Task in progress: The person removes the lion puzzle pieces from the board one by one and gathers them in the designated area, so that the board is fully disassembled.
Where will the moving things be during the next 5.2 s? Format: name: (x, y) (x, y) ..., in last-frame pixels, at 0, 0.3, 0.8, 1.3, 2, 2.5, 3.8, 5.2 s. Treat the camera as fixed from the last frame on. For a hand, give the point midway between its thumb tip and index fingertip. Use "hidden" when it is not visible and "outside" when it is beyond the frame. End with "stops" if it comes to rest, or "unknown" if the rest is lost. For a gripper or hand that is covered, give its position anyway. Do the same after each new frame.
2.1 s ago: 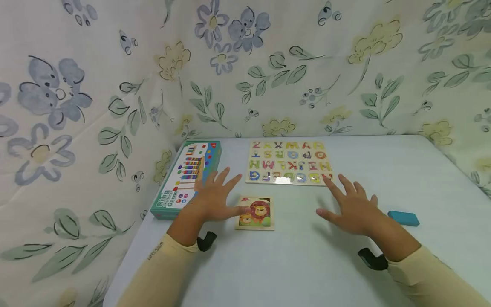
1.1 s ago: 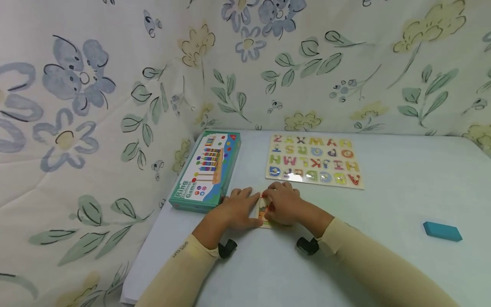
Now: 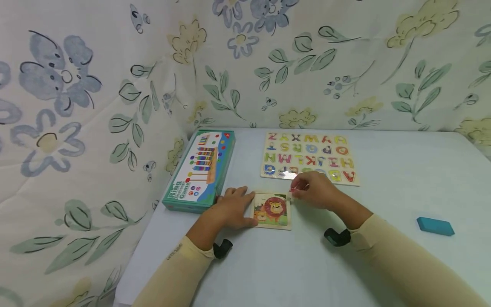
cream puzzle piece with red logo: (292, 194) (301, 201) hidden hidden (301, 200) stops
puzzle piece with top of lion mane: (272, 200) (272, 200) (272, 200) (267, 197) (304, 195) (319, 201) (323, 203) (323, 203)
right hand: (291, 194) (300, 200) (279, 198) (263, 202) (306, 196) (319, 202) (275, 202) (291, 204)

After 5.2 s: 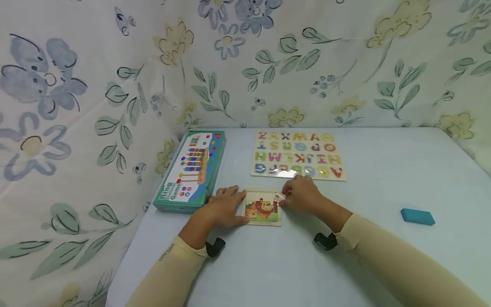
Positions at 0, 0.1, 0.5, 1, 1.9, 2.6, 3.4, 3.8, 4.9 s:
corner puzzle piece with mane and foliage: (280, 198) (282, 197) (319, 189) (335, 200) stops
puzzle piece with foliage and cub ears: (251, 207) (251, 207) (251, 207) (251, 207) (251, 205) (253, 201) (292, 212) stops
right hand: (281, 201) (283, 199) (319, 190) (335, 200) (248, 205) (253, 200) (293, 213) (287, 209) (258, 202)

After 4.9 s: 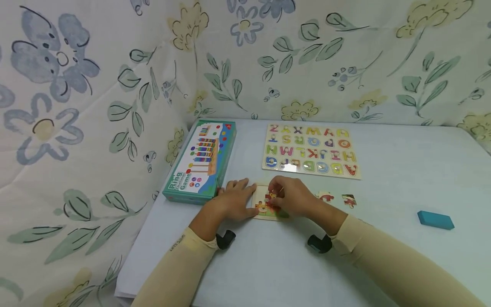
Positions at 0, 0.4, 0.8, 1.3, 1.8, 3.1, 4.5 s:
red lion mane center puzzle piece: (271, 199) (294, 194) (326, 212) (328, 213) hidden (329, 211) (329, 211)
puzzle piece with lion cheek and mane: (283, 203) (283, 203) (283, 203) (283, 203) (283, 203) (349, 215) (351, 218)
right hand: (269, 198) (296, 193) (328, 208) (323, 206) (281, 204) (348, 215) (260, 211)

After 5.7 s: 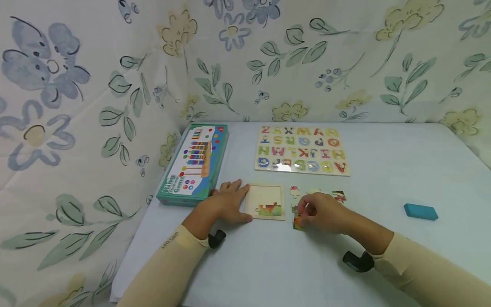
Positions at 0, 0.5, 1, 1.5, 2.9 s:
puzzle piece with lion legs and grass: (265, 211) (265, 211) (264, 210) (262, 208) (317, 225)
right hand: (300, 220) (290, 216) (260, 215) (261, 210) (304, 218)

